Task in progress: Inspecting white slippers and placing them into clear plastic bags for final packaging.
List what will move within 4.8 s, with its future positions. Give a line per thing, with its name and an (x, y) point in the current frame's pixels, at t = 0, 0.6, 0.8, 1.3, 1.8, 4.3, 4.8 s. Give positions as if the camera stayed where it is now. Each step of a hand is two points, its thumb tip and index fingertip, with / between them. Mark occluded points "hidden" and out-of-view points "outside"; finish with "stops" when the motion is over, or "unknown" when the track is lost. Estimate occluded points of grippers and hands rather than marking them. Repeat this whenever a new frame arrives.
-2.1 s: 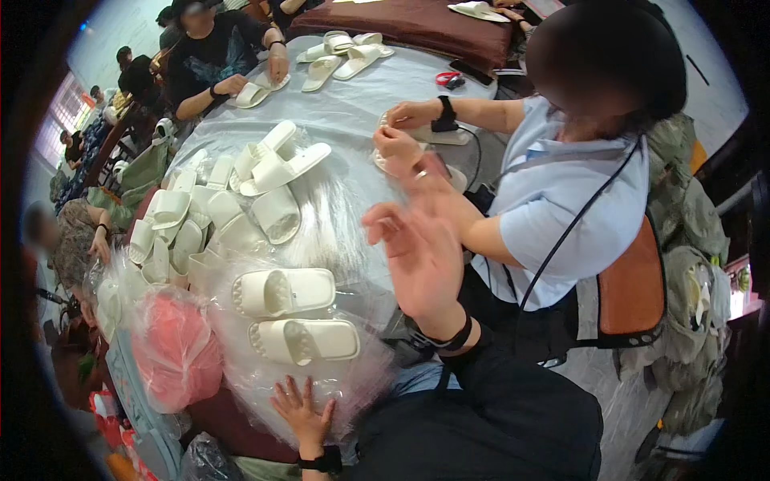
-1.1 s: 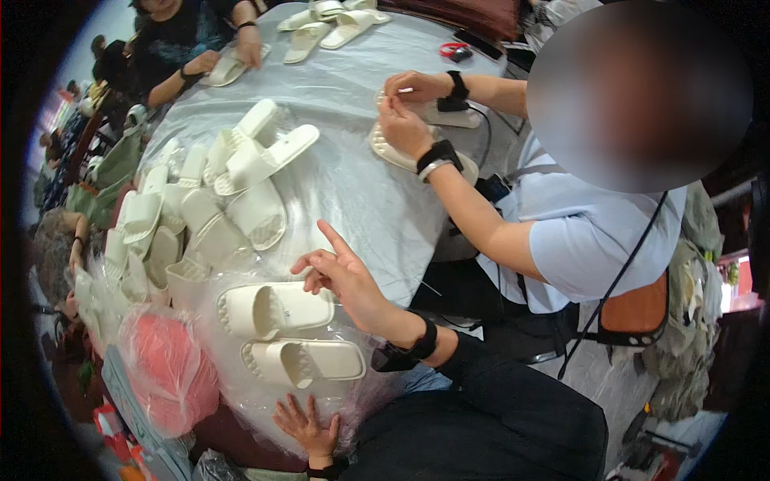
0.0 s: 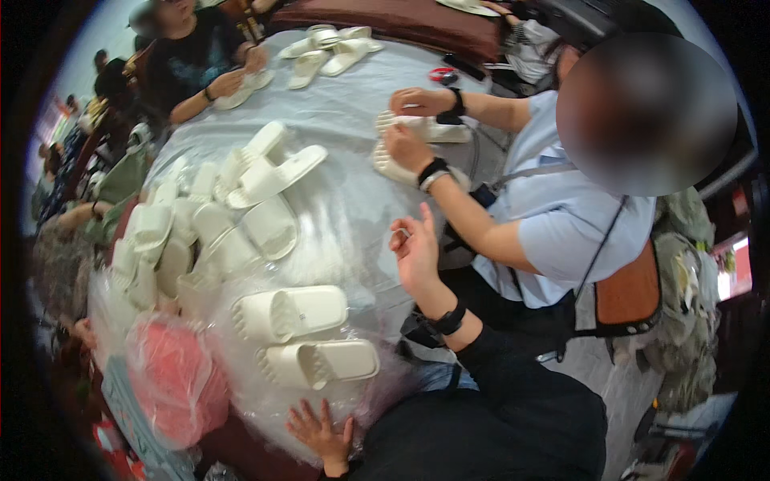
white slipper: (289, 313) (289, 313) (283, 314) (287, 311) (290, 365) (281, 333) (296, 325)
white slipper: (319, 362) (319, 362) (307, 370) (298, 368) (338, 415) (290, 388) (300, 380)
left hand: (351, 418)/(324, 399) (350, 423)/(326, 402) (362, 425)/(342, 400) (360, 430)/(340, 409) (365, 422)/(347, 406) unknown
right hand: (407, 218)/(420, 203) (320, 360)/(312, 354) (318, 366)/(307, 358) (305, 367)/(292, 357) (360, 404)/(319, 395) (320, 373)/(295, 357) (324, 375)/(303, 360)

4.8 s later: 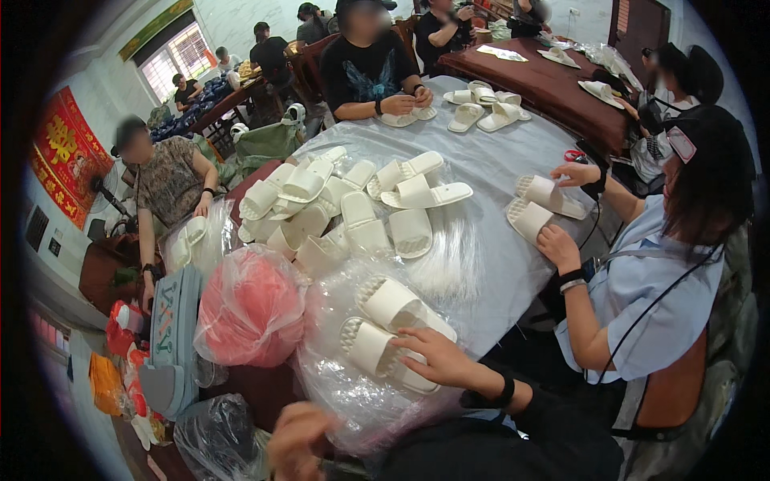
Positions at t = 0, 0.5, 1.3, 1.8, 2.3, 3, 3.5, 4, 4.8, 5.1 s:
white slipper: (404, 310) (400, 302) (405, 353) (407, 387) (411, 370) (437, 345) (428, 334) (401, 308) (369, 305) (371, 320)
white slipper: (385, 354) (372, 359) (423, 420) (418, 437) (383, 443) (430, 410) (384, 390) (332, 363) (317, 364) (336, 373)
clear plastic bag: (367, 367) (367, 367) (367, 367) (375, 348) (346, 348) (381, 335) (375, 352) (361, 357) (388, 356) (388, 356)
left hand: (325, 465)/(323, 432) (390, 413)/(387, 392) (402, 414)/(388, 391) (377, 390)/(374, 381) (351, 397)/(351, 388) (367, 407)/(371, 399) (402, 401)/(403, 400) (412, 412)/(413, 410) (376, 400)/(340, 380) (366, 396)/(329, 380)
right hand: (405, 360)/(394, 341) (385, 351)/(386, 339) (425, 400)/(407, 374) (464, 426)/(433, 415) (452, 418)/(422, 405) (421, 398)/(416, 380) (417, 384)/(418, 374) (378, 347)/(381, 341) (348, 362)/(345, 332) (378, 380)/(363, 356)

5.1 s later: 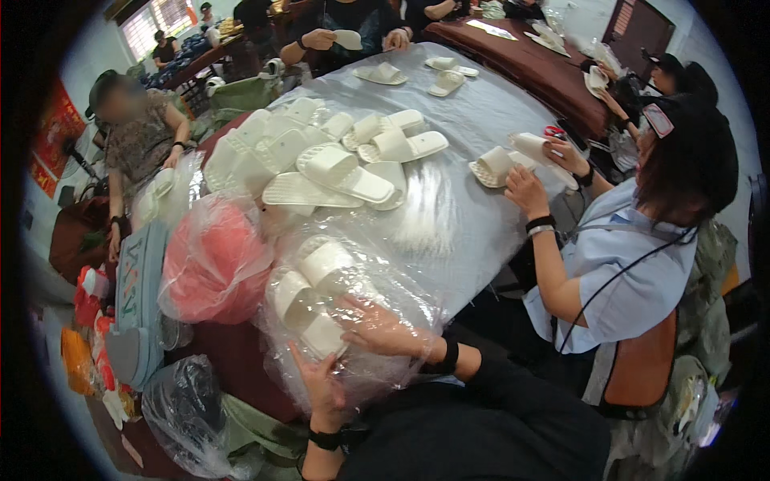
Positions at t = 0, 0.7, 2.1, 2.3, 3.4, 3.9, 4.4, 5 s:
white slipper: (337, 274) (330, 282) (349, 297) (347, 295) (267, 426) hidden hidden hidden
white slipper: (308, 316) (336, 310) (336, 310) (336, 310) (284, 479) (278, 478) hidden hidden
clear plastic bag: (355, 313) (346, 322) (353, 329) (356, 331) (306, 440) (274, 464) hidden hidden
left hand: (333, 356)/(293, 340) (324, 374)/(311, 357) (322, 388)/(331, 359) (331, 402)/(344, 365) (304, 433)/(293, 432) (347, 443)/(342, 436) (342, 435)/(316, 430) (337, 439)/(332, 435)
right hand: (345, 338)/(329, 312) (359, 368)/(340, 345) (367, 357)/(332, 334) (375, 349)/(350, 330) (334, 388)/(310, 375) (270, 454)/(264, 453) (260, 385)/(247, 324) (363, 251)/(361, 233)

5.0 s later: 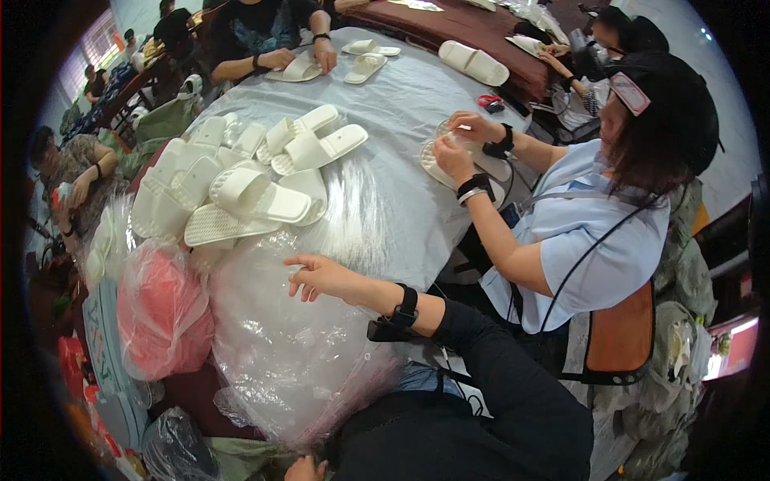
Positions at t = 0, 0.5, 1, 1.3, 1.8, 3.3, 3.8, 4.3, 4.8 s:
white slipper: (260, 196) (257, 193) (258, 195) (231, 190) (222, 245) (261, 307) (271, 363) (300, 339) (301, 392)
white slipper: (224, 228) (224, 228) (224, 228) (214, 226) (225, 353) (272, 357) (327, 397) (338, 388) (366, 405)
clear plastic bag: (301, 343) (301, 343) (301, 343) (301, 343) (301, 343) (301, 343) (277, 322) (266, 324) (277, 318)
left hand: (321, 461)/(316, 456) (284, 403)/(268, 385) (333, 382)/(320, 362) (334, 376)/(322, 357) (344, 375)/(334, 355) (336, 374)/(325, 354) (312, 396)/(302, 379) (308, 386)/(299, 367) (308, 384)/(294, 363)
right hand: (291, 276)/(289, 253) (297, 203)/(315, 191) (301, 190)/(307, 189) (284, 200)/(285, 202) (317, 276)/(305, 277) (266, 361)/(266, 351) (339, 402)/(305, 383) (346, 383)/(325, 375) (363, 401)/(345, 398)

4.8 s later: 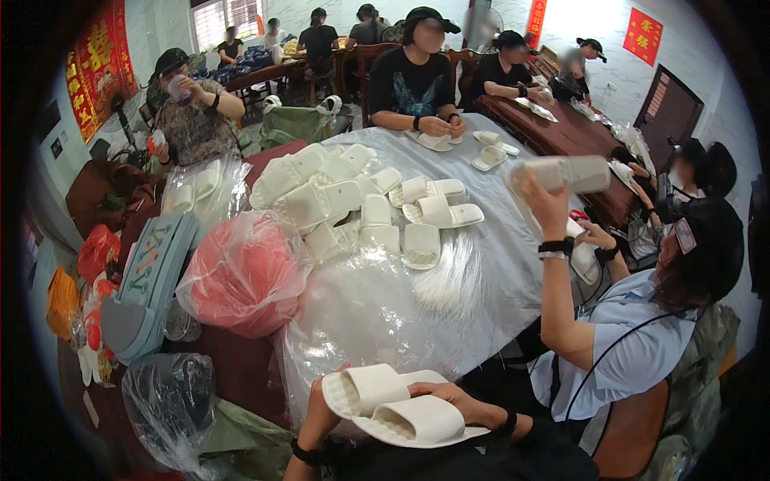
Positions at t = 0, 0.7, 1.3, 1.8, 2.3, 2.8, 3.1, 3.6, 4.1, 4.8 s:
white slipper: (379, 388) (379, 394) (422, 358) (409, 349) (405, 342) (399, 327) (383, 341) (294, 457) (221, 470) (270, 462)
white slipper: (419, 423) (417, 428) (407, 406) (381, 383) (356, 355) (340, 348) (337, 367) (319, 475) outside outside
clear plastic bag: (361, 331) (361, 341) (360, 355) (354, 368) (361, 360) (355, 368) (355, 380) (300, 460) outside (263, 475)
left hand: (356, 396)/(356, 373) (331, 371)/(337, 356) (348, 380)/(352, 359) (365, 387)/(366, 361) (377, 401)/(384, 373) (414, 424)/(429, 400) (378, 415)/(399, 398) (245, 443)/(262, 422) outside (204, 472)/(205, 469)
right hand: (421, 417)/(406, 411) (416, 423)/(400, 417) (419, 402)/(408, 391) (395, 385)/(390, 375) (374, 383)/(374, 361) (363, 360)/(361, 348) (372, 392)/(359, 376) (455, 458)/(409, 456) (389, 387)/(370, 376) (366, 384)/(352, 367)

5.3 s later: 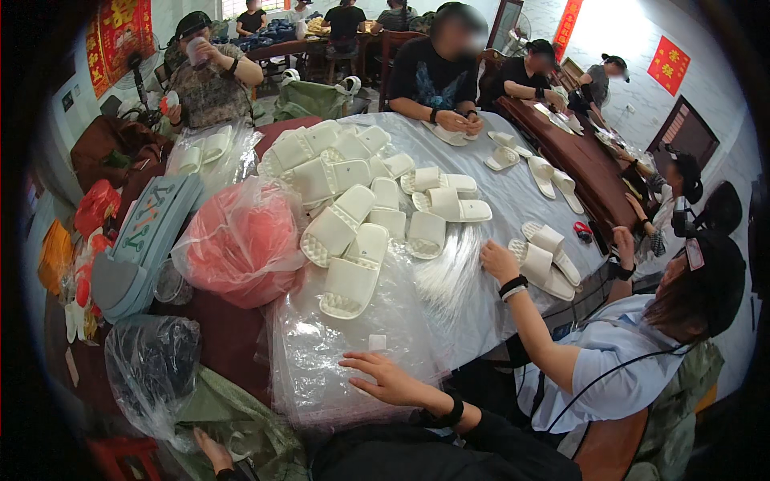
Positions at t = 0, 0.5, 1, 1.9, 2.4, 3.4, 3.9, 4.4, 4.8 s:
white slipper: (336, 225) (336, 225) (336, 225) (336, 225) (336, 225) (336, 225) (336, 225) (345, 229) (372, 290)
white slipper: (354, 272) (354, 272) (354, 272) (354, 272) (354, 272) (354, 272) (354, 272) (360, 269) (369, 338)
left hand: (198, 428)/(195, 428) (257, 433)/(251, 421) (255, 425)/(245, 418) (322, 437)/(320, 424) (314, 426)/(314, 422) (354, 393)/(353, 367) stops
right hand: (353, 384)/(342, 363) (347, 386)/(337, 367) (351, 390)/(342, 369) (370, 370)/(355, 354) (364, 376)/(350, 356) (367, 344)/(357, 317) (345, 277)/(351, 236) (344, 265)/(355, 236) (367, 318)/(378, 296)

